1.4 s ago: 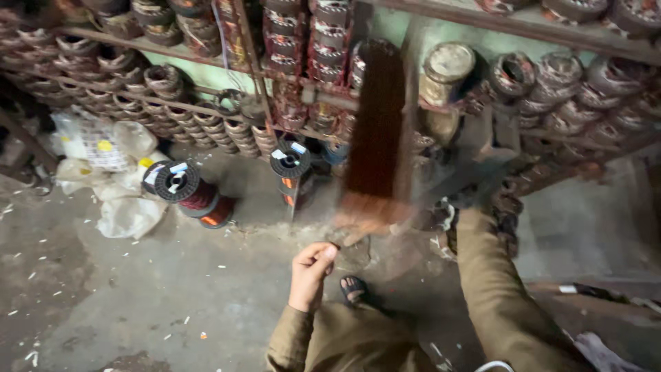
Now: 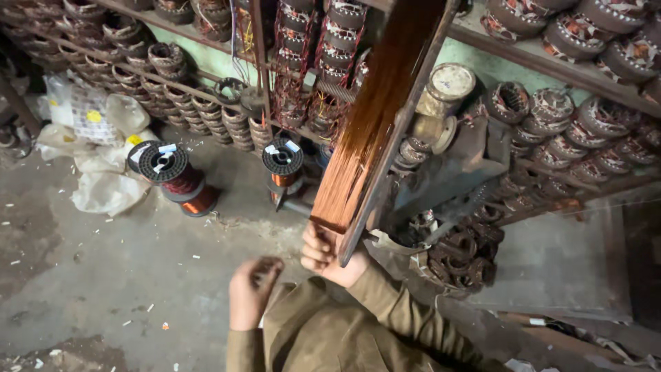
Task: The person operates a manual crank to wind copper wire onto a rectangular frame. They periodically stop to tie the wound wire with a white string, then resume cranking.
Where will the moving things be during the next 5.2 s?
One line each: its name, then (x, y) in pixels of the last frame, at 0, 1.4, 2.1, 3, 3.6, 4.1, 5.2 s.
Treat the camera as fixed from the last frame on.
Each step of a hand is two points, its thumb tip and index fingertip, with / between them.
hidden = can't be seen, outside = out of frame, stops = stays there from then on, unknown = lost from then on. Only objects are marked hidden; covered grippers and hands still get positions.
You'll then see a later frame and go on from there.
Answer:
rectangular winding frame with copper coil: (380, 124) (374, 120) (369, 126) (333, 74) (293, 109) (268, 131) (362, 109)
white string: hidden (590, 147) (590, 147) (590, 147) outside outside (467, 97)
left hand: (278, 265)/(277, 262) (342, 168)/(343, 164) (336, 165)/(345, 166) (284, 175)/(283, 174) unknown
right hand: (342, 216)/(321, 237) (339, 214)/(326, 226) (349, 214)/(327, 220) (444, 311)/(436, 306) outside (603, 286)/(583, 289) (366, 171)/(365, 161)

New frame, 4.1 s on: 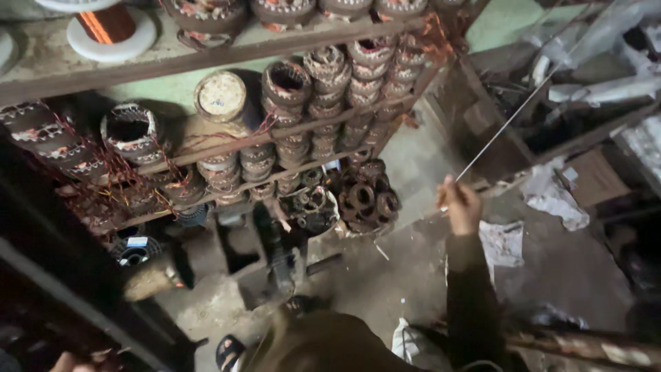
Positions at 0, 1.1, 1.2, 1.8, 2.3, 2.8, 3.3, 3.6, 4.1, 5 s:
rectangular winding frame with copper coil: (72, 289) (48, 311) (51, 306) (69, 287) (87, 279) (56, 276) stops
white string: (501, 129) (94, 335) (110, 302) (140, 247) (150, 261) (161, 288) outside (115, 286) (117, 294) (89, 328)
left hand: (100, 348)/(107, 348) (136, 323)/(158, 295) (140, 322)/(161, 293) (168, 303)/(185, 276) (173, 295)/(190, 285) (100, 351)/(114, 344) (84, 337)/(92, 328) (131, 335)/(127, 312) (120, 342)/(115, 333) (121, 323)/(111, 311)
right hand: (451, 177)/(443, 187) (148, 354)/(137, 347) (130, 336)/(117, 329) (147, 300)/(131, 300) (158, 307)/(139, 306) (167, 294)/(176, 307) (245, 264)/(244, 270) (227, 288)/(225, 275) (221, 302)/(224, 294) (130, 316)/(152, 322)

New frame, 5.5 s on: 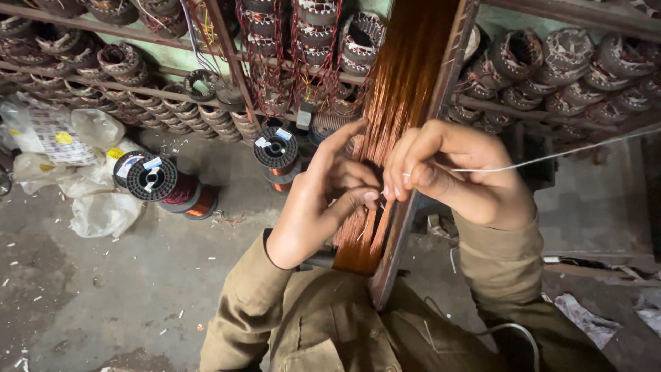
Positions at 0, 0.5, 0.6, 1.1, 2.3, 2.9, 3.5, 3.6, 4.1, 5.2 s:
white string: (527, 163) (534, 159) (537, 179) (518, 223) (517, 230) (519, 227) (540, 151) (533, 126) (517, 105) (505, 148)
left hand: (370, 195)/(362, 124) (367, 215)/(369, 151) (362, 215)/(365, 148) (355, 218)/(354, 143) (344, 183)/(342, 178) (346, 175)/(352, 178) (371, 184)/(373, 175) (373, 189)/(378, 168) (362, 191)/(372, 156) (343, 185)/(346, 164)
right hand: (417, 173)/(418, 182) (401, 177)/(406, 184) (385, 203)/(393, 200) (379, 213)/(376, 197) (379, 206)/(384, 192) (398, 220)/(405, 210) (410, 217)/(423, 207) (411, 211)/(423, 203) (402, 171)/(407, 178) (370, 191)/(377, 183)

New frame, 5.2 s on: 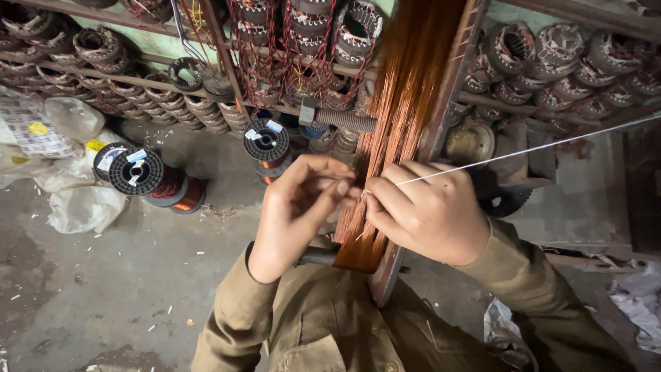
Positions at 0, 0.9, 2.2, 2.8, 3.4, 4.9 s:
rectangular winding frame with copper coil: (411, 126) (411, 126) (411, 126) (402, 124) (426, 110) (421, 120)
white string: (511, 155) (521, 168) (456, 215) (467, 202) (458, 192) (502, 198)
left hand: (341, 190)/(345, 168) (348, 196)/(352, 191) (347, 201)/(341, 199) (362, 185)/(347, 183) (341, 186)/(336, 190) (327, 221)/(325, 227)
right hand: (370, 197)/(378, 189) (388, 208)/(392, 197) unknown

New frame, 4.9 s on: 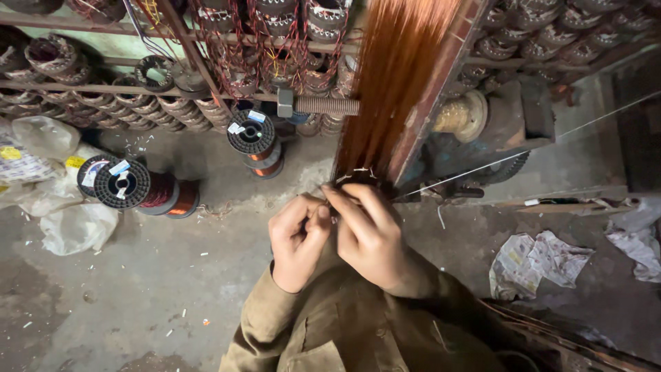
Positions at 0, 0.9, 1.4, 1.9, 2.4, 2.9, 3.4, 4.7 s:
rectangular winding frame with copper coil: (405, 93) (437, 68) (394, 58) stops
white string: (496, 162) (477, 229) (396, 296) hidden hidden hidden (512, 177) hidden
left hand: (323, 210)/(321, 217) (381, 301)/(380, 281) (422, 285)/(429, 262) (376, 251)/(329, 188) (334, 224)/(303, 204) (343, 223)/(342, 212) (334, 164)/(292, 136) (255, 260)/(262, 255)
right hand: (347, 208)/(333, 188) (553, 104)/(557, 85) (469, 267)/(459, 259) (600, 182)/(602, 177) (429, 224)/(435, 210) (384, 189)/(392, 176) (395, 243)/(407, 222) (587, 261)/(588, 247)

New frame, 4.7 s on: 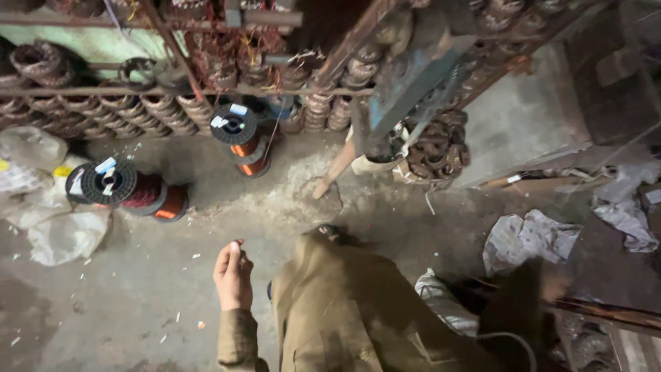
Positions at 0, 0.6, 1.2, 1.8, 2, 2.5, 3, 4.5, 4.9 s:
rectangular winding frame with copper coil: (346, 36) (346, 36) (328, 65) (330, 63) (366, 88) (330, 61) (338, 59) (393, 60) (389, 73)
metal crank handle: (413, 139) (413, 139) (436, 176) (444, 176) (452, 167) (483, 128) (487, 74) (416, 134) (416, 174)
left hand: (234, 246)/(241, 242) (242, 264)/(246, 263) (253, 285)/(257, 284) (283, 267)/(286, 264) (285, 260)/(289, 257) (283, 255)/(286, 251) (286, 256)/(289, 252) (286, 265)/(290, 262) (287, 264)/(291, 260)
right hand: (550, 227)/(550, 215) (429, 161)/(454, 126) (440, 164)/(453, 153) (464, 160)/(469, 157) (466, 150)/(475, 150) (489, 108)/(498, 105) (488, 79)/(497, 63) (402, 137)/(417, 108) (413, 165)/(423, 150)

